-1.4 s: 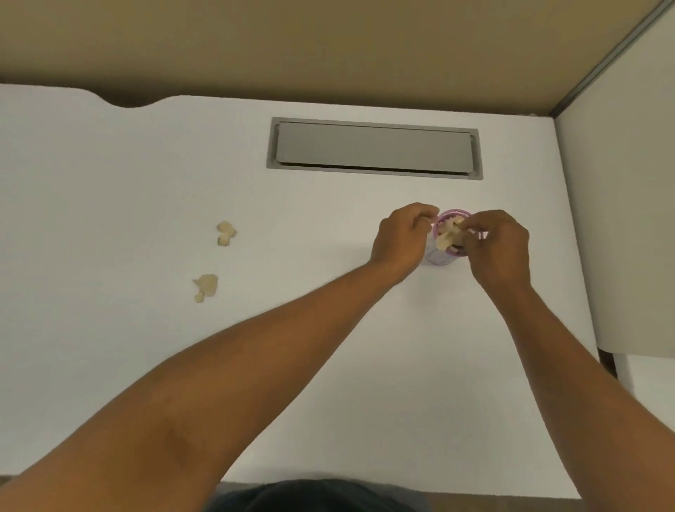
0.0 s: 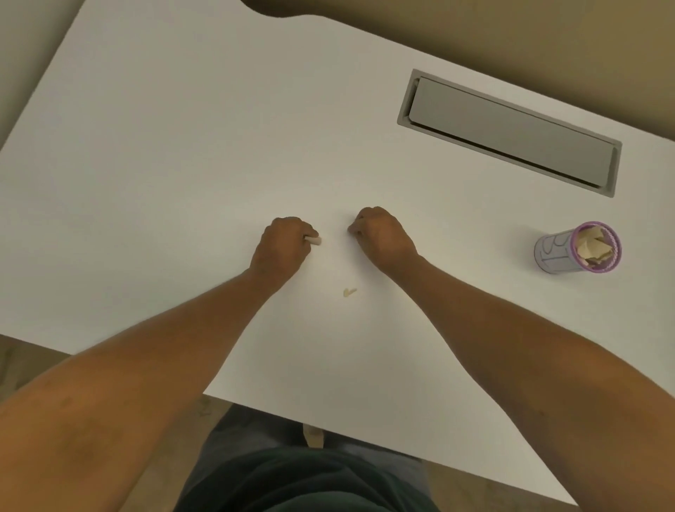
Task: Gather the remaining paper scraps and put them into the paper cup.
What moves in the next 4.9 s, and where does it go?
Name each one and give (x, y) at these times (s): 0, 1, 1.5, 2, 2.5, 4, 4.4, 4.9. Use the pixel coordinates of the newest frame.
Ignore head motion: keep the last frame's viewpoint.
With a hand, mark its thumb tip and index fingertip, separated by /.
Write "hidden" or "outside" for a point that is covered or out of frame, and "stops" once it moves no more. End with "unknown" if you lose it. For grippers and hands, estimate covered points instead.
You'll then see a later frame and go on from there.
large tan paper scrap: (312, 241) (363, 264) (488, 260) (528, 261) (583, 255) hidden hidden hidden
crumpled tan paper scrap: (349, 292) hidden hidden (576, 239) hidden hidden hidden hidden
tiny tan paper scrap: (326, 248) (326, 248) (326, 248) (326, 248) (326, 248) (326, 248) (326, 248) (383, 263)
left hand: (299, 242)/(314, 236) (344, 266)/(358, 256) (454, 258)/(465, 250) (487, 260)/(498, 252) (537, 253)/(547, 244) (374, 207)/(366, 203) (316, 232)/(321, 206) (317, 231)/(320, 205)
right hand: (366, 230)/(357, 236) (394, 301)/(384, 307) (580, 276)/(581, 267) (602, 257)/(590, 264) outside/(665, 239) (474, 269)/(465, 263) (360, 268)/(349, 260) (334, 249)/(332, 254)

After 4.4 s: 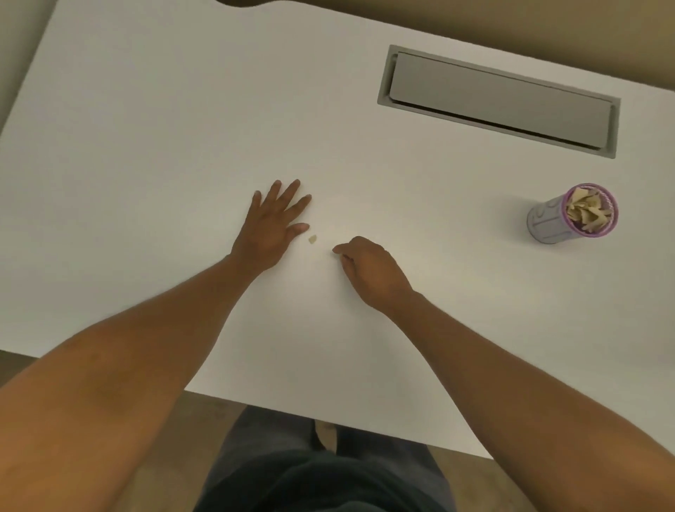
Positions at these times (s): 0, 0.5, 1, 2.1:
tiny tan paper scrap: (312, 239) (369, 248) (436, 260) hidden
left hand: (303, 223)/(305, 196) (303, 222)/(305, 195) (385, 237)/(387, 210) (474, 273)/(485, 230)
right hand: (348, 255)/(337, 248) (322, 239)/(321, 245) (426, 249)/(421, 251) (639, 202)/(616, 206)

